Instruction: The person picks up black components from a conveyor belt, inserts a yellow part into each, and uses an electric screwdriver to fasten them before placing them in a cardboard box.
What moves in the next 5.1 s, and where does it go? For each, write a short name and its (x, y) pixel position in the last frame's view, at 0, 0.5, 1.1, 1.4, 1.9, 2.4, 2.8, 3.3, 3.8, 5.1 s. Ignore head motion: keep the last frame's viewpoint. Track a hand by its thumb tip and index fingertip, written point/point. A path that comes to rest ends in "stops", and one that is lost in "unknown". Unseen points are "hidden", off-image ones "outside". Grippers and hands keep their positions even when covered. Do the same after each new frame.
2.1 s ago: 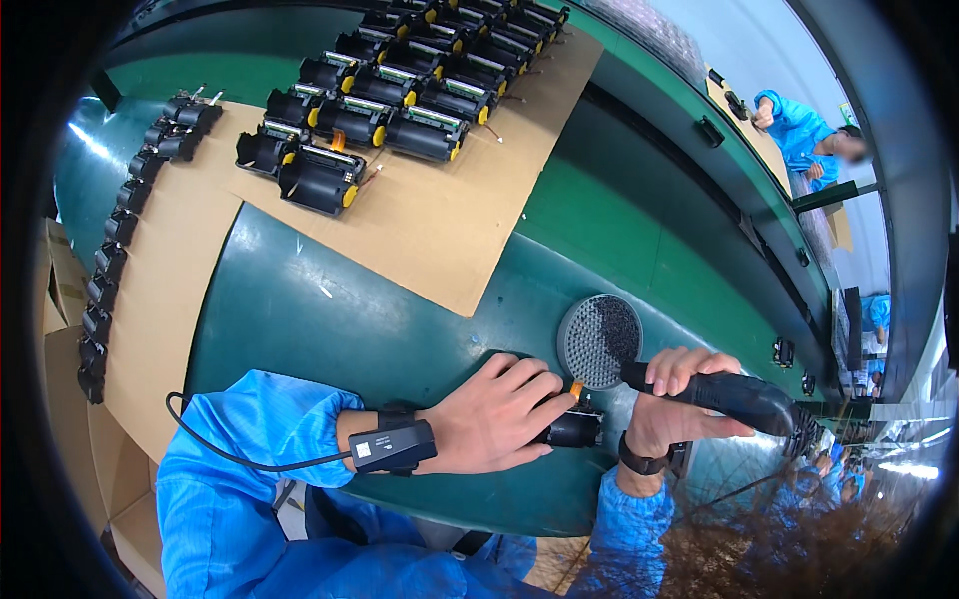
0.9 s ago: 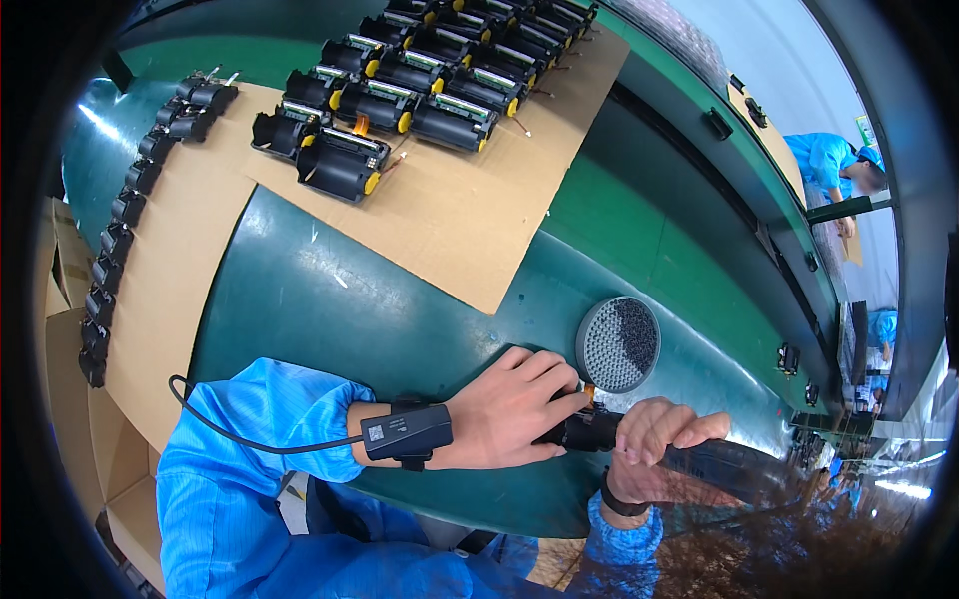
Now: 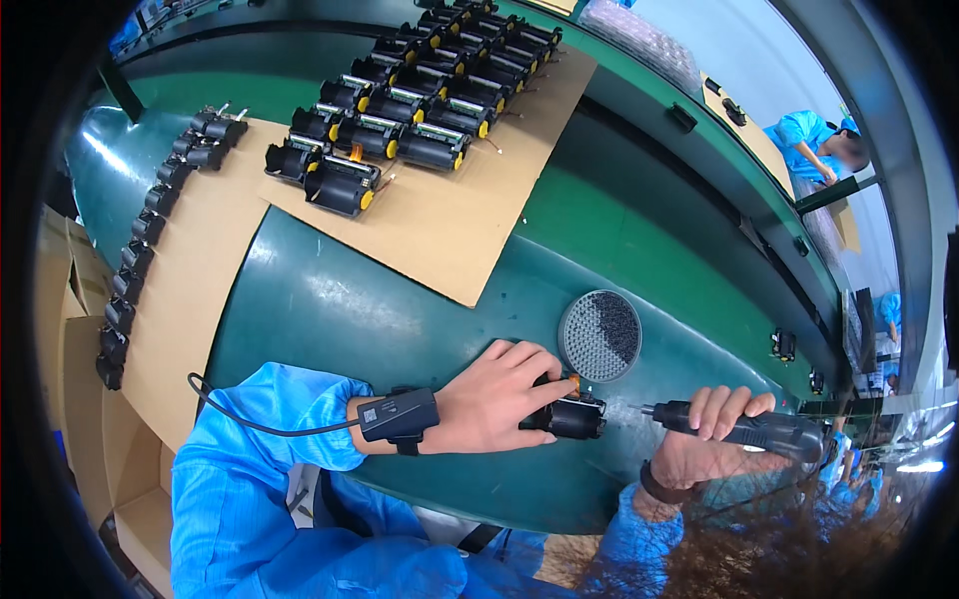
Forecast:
black electric screwdriver: (742, 427) (745, 423) hidden hidden hidden hidden (746, 428) (742, 435) (736, 398) (720, 452)
black component with yellow gear: (569, 418) (403, 355) (200, 235) (203, 195) (204, 176) (190, 177) stops
black component with yellow gear: (432, 150) (432, 150) (432, 150) (432, 150) (432, 150) (435, 148) (497, 257) (575, 417) stops
left hand: (546, 434)/(574, 384) (407, 382)/(422, 323) (216, 253)/(194, 212) (215, 204)/(190, 172) (215, 184)/(192, 148) (413, 178)/(424, 150) (465, 283)/(474, 269) (550, 441)/(592, 396) (545, 444)/(579, 400) (545, 439)/(576, 397)
right hand: (791, 459)/(752, 408) (780, 439)/(751, 403) (777, 423)/(748, 390) (774, 413)/(740, 378) (772, 419)/(739, 381) (771, 431)/(744, 396) (780, 445)/(756, 405) (781, 455)/(755, 416) (776, 448)/(726, 368) (764, 489)/(711, 429)

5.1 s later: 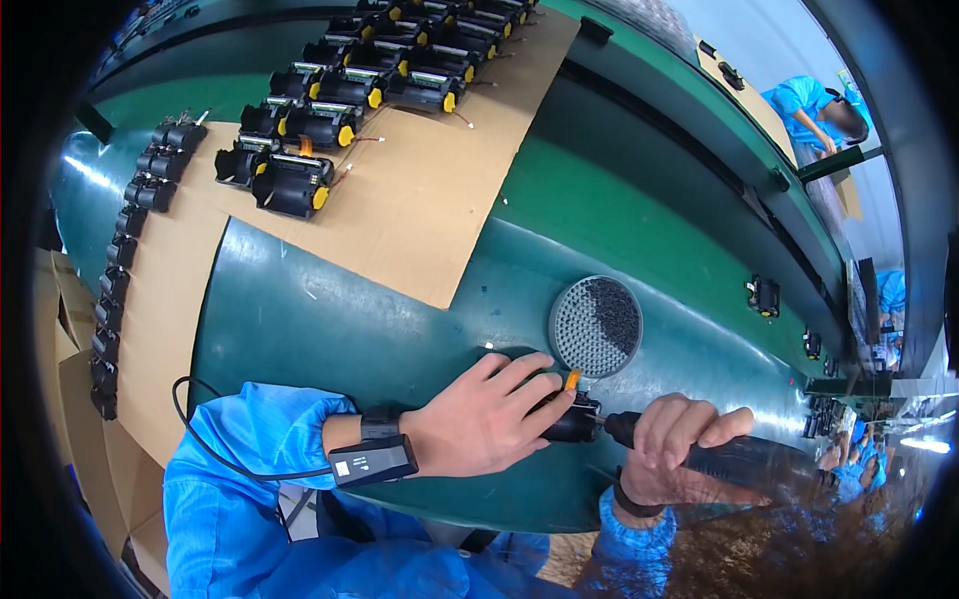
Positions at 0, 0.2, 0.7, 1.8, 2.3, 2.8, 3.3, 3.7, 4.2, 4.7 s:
black electric screwdriver: (727, 457) (717, 444) (717, 446) (699, 454) (703, 482) (735, 367) (728, 372) (708, 450) (697, 445) (699, 450)
right hand: (773, 495)/(717, 433) (758, 486)/(698, 423) (751, 489)/(693, 422) (734, 504)/(673, 424) (694, 535)/(662, 455) (778, 417)/(720, 333) (770, 422)/(714, 340) (753, 498)/(685, 436) (742, 485)/(676, 418) (737, 499)/(667, 429)

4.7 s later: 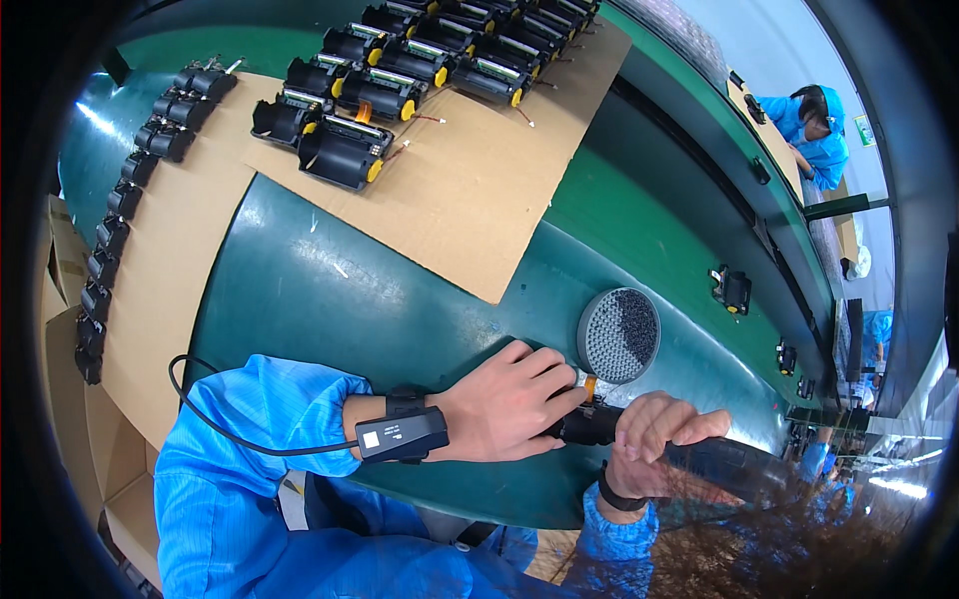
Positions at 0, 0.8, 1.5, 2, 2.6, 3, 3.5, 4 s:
black electric screwdriver: (704, 457) (701, 470) (726, 455) (696, 449) (706, 453) (714, 457) (726, 462) (726, 462)
black component with yellow gear: (580, 425) (574, 421) (584, 418) (375, 351) (165, 241) (162, 192) (140, 182) (142, 181)
black component with yellow gear: (734, 289) (734, 289) (734, 289) (734, 289) (734, 289) (734, 289) (734, 289) (715, 259)
left hand: (555, 440)/(581, 390) (553, 439)/(580, 386) (545, 431)/(576, 385) (382, 387)/(412, 337) (187, 256)/(160, 206) (175, 199)/(155, 174) (161, 185)/(141, 154) (584, 404)/(608, 357)
right hand: (738, 502)/(685, 435) (721, 507)/(662, 427) (748, 421)/(714, 429) (701, 403)/(687, 427) (705, 407)/(698, 414) (709, 406)/(699, 414) (716, 363)/(716, 374) (681, 264)/(707, 224)

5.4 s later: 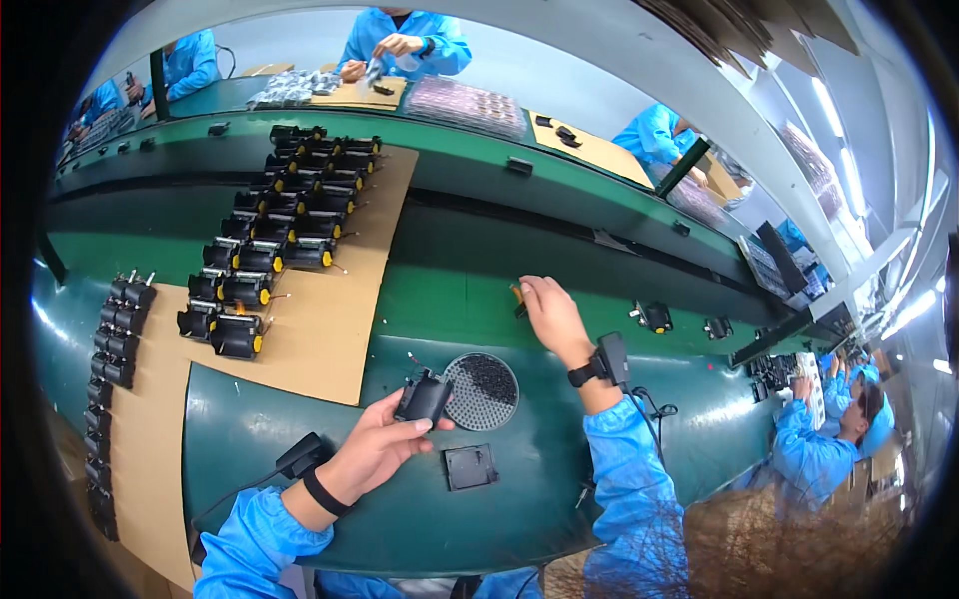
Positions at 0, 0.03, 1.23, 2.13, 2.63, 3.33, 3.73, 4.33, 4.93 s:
black electric screwdriver: (598, 443) (598, 443) (598, 443) (598, 443) (598, 443) (622, 432) (592, 364) (557, 364) (582, 389)
black component with yellow gear: (424, 400) (427, 401) (401, 432) (428, 442) (458, 465) (465, 458) (449, 451) (440, 446) (437, 449)
small metal part with orange ribbon: (518, 297) (518, 297) (442, 413) (434, 423) (464, 438) (462, 437) (451, 433) stops
left hand: (427, 419)/(438, 384) (425, 418)/(438, 385) (462, 454)/(441, 380) (438, 437)/(452, 413) (466, 481)/(474, 435) (471, 495)/(471, 448) stops
right hand: (532, 285)/(529, 279) (528, 288)/(528, 278) (469, 421)/(489, 399) (470, 429)/(478, 368) (513, 431)/(503, 405) (624, 432)/(635, 388) (648, 359)/(618, 317) (558, 370)/(560, 348) (611, 394)/(595, 373)

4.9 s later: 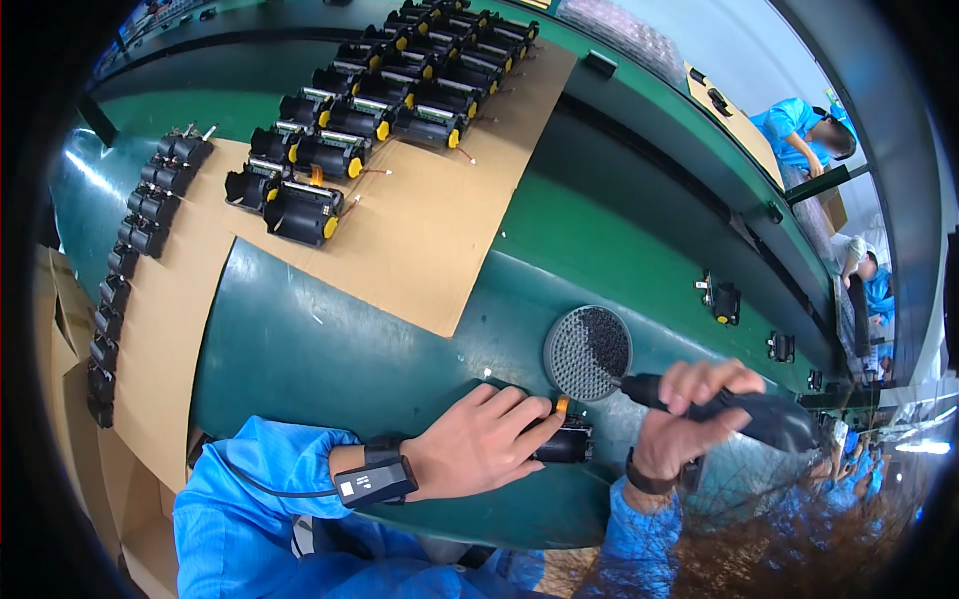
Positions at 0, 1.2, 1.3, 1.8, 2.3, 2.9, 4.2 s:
black electric screwdriver: (727, 407) (694, 464) (696, 468) (732, 414) (725, 414) (716, 415) (671, 493)
right hand: (746, 422)/(727, 384) (671, 482)/(674, 439) (673, 478)/(674, 438) (742, 406)/(739, 379) unknown

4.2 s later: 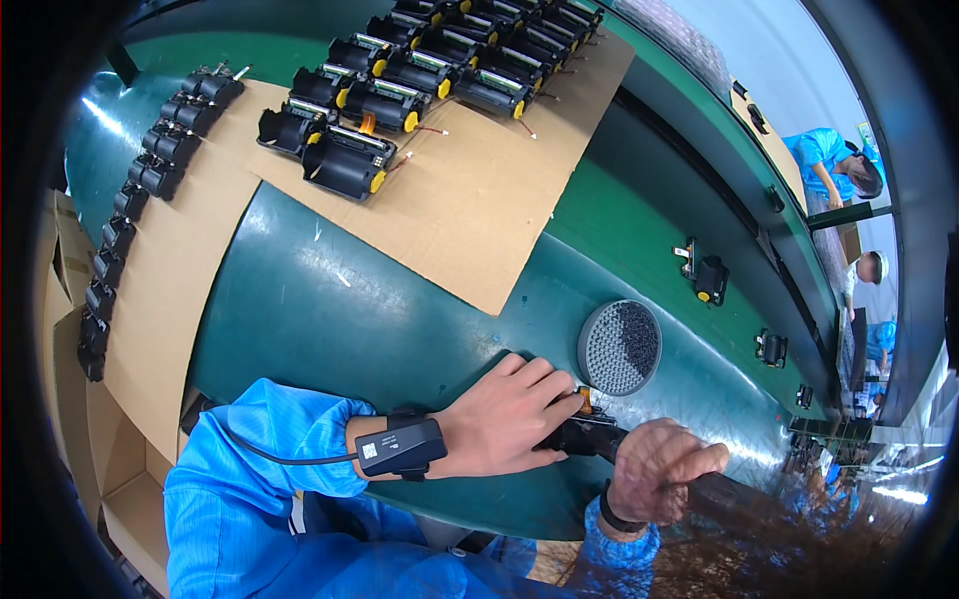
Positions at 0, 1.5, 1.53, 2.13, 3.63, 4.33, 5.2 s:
black electric screwdriver: (712, 497) (717, 463) (731, 470) (695, 448) hidden hidden hidden
black component with yellow gear: (575, 434) (581, 438) (585, 440) (603, 454) (135, 250) (101, 242) (101, 242)
black component with yellow gear: (710, 277) (710, 277) (710, 277) (710, 277) (710, 277) (666, 234) (558, 336)
small metal part with orange ribbon: (686, 256) (686, 256) (686, 256) (686, 256) (686, 256) (686, 256) (609, 184)
left hand: (556, 451)/(578, 395) (553, 448)/(577, 393) (553, 447)/(578, 392) (552, 443)/(581, 396) (163, 248)/(139, 216) (386, 319)/(401, 263) (548, 346)/(559, 291)
right hand: (657, 488)/(680, 471) (732, 483)/(720, 444) (761, 492)/(741, 448) (719, 428)/(693, 437) (688, 419)/(691, 420) (648, 249)/(686, 196) (603, 194)/(614, 181)

